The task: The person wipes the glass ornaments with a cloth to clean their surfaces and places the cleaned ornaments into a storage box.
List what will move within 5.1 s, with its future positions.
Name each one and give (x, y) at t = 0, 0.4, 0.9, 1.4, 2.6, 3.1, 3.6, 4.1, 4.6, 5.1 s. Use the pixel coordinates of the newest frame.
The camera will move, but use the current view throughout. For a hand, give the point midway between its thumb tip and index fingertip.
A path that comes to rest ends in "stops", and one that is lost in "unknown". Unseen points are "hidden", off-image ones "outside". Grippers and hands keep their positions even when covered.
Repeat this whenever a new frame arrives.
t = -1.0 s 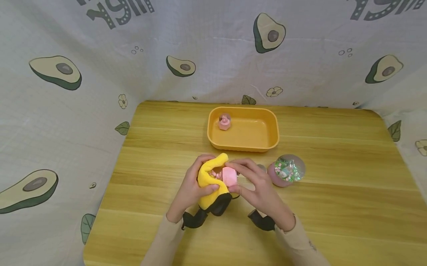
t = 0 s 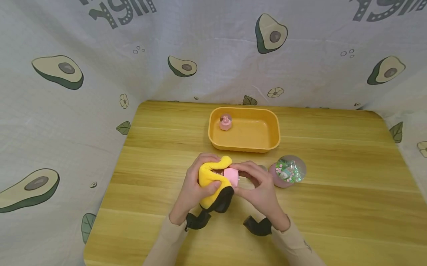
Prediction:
left hand: (228, 172) (230, 175) (231, 176) (230, 174) (229, 169) (230, 173) (231, 180) (229, 178) (224, 170) (224, 168)
right hand: (238, 178) (239, 175) (240, 175) (238, 175) (239, 186) (242, 179) (241, 176) (240, 175) (237, 181) (236, 188)

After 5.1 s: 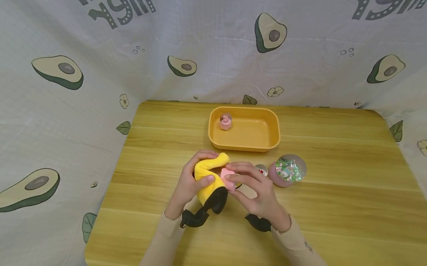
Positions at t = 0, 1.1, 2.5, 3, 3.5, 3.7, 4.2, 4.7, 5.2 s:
yellow cloth with black backing: (210, 181) (213, 179) (216, 175) (216, 175) (215, 176) (216, 177) stops
small snow globe with pink base: (227, 178) (229, 171) (252, 157) (250, 163) (240, 169) (236, 171) (230, 175) stops
left hand: (224, 167) (226, 169) (219, 165) (220, 165) (227, 166) (228, 165) (230, 166) (231, 172) (232, 171)
right hand: (236, 186) (245, 170) (266, 161) (258, 164) (252, 171) (248, 173) (243, 181) (244, 176) (242, 175)

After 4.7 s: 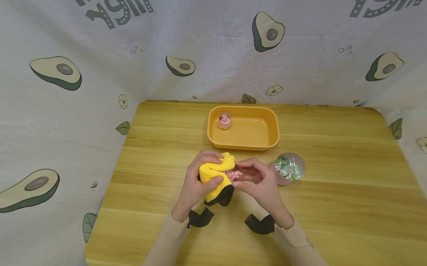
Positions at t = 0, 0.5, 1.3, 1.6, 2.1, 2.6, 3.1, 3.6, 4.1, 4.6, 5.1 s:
yellow cloth with black backing: (216, 178) (215, 179) (209, 181) (209, 182) (211, 181) (208, 181) (208, 183) (208, 183) (208, 178) stops
small snow globe with pink base: (232, 175) (230, 174) (225, 178) (227, 178) (229, 178) (225, 178) (219, 177) (225, 179) (239, 161) (243, 144) (243, 128)
left hand: (230, 171) (230, 170) (224, 167) (224, 169) (224, 172) (222, 167) (221, 166) (222, 168) (215, 166) (212, 166) (210, 166)
right hand: (242, 175) (241, 174) (232, 187) (236, 182) (237, 174) (234, 179) (232, 188) (236, 185) (251, 158) (253, 139) (252, 122)

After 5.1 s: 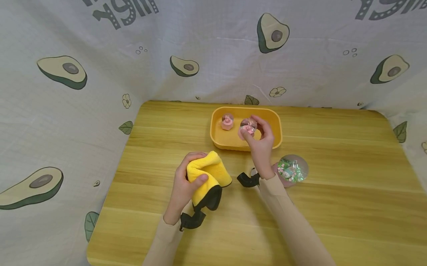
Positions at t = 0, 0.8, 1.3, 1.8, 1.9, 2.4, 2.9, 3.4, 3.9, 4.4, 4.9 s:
small snow globe with pink base: (248, 129) (245, 123) stops
right hand: (256, 123) (253, 116) (251, 115) (251, 116) (251, 116) (251, 116) (257, 110) (266, 109) (276, 142) (270, 165) (270, 167)

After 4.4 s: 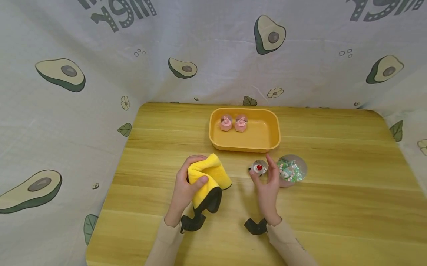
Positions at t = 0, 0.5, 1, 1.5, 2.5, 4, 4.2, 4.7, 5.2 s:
yellow cloth with black backing: (209, 181) (211, 181) (211, 181) (211, 182) (214, 179) (226, 186) stops
small snow globe with white base and red figure: (258, 169) (258, 169) (257, 170) (252, 170) (254, 173) (240, 176) (240, 175) (238, 177) (237, 181)
left hand: (214, 168) (216, 169) (216, 169) (216, 169) (220, 166) (238, 172) (240, 173) (240, 178) (238, 177)
right hand: (269, 165) (268, 167) (266, 168) (260, 169) (264, 175) (252, 175) (253, 176) (253, 179) (252, 183)

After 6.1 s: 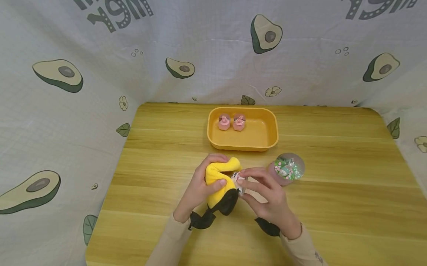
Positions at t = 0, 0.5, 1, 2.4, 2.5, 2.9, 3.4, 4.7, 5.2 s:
left hand: (235, 172) (238, 175) (242, 179) (234, 173) (235, 173) (236, 175) (240, 180) (230, 173) (232, 175)
right hand: (247, 191) (252, 184) (252, 175) (244, 189) (245, 188) (248, 182) (250, 175) (243, 189) (246, 185)

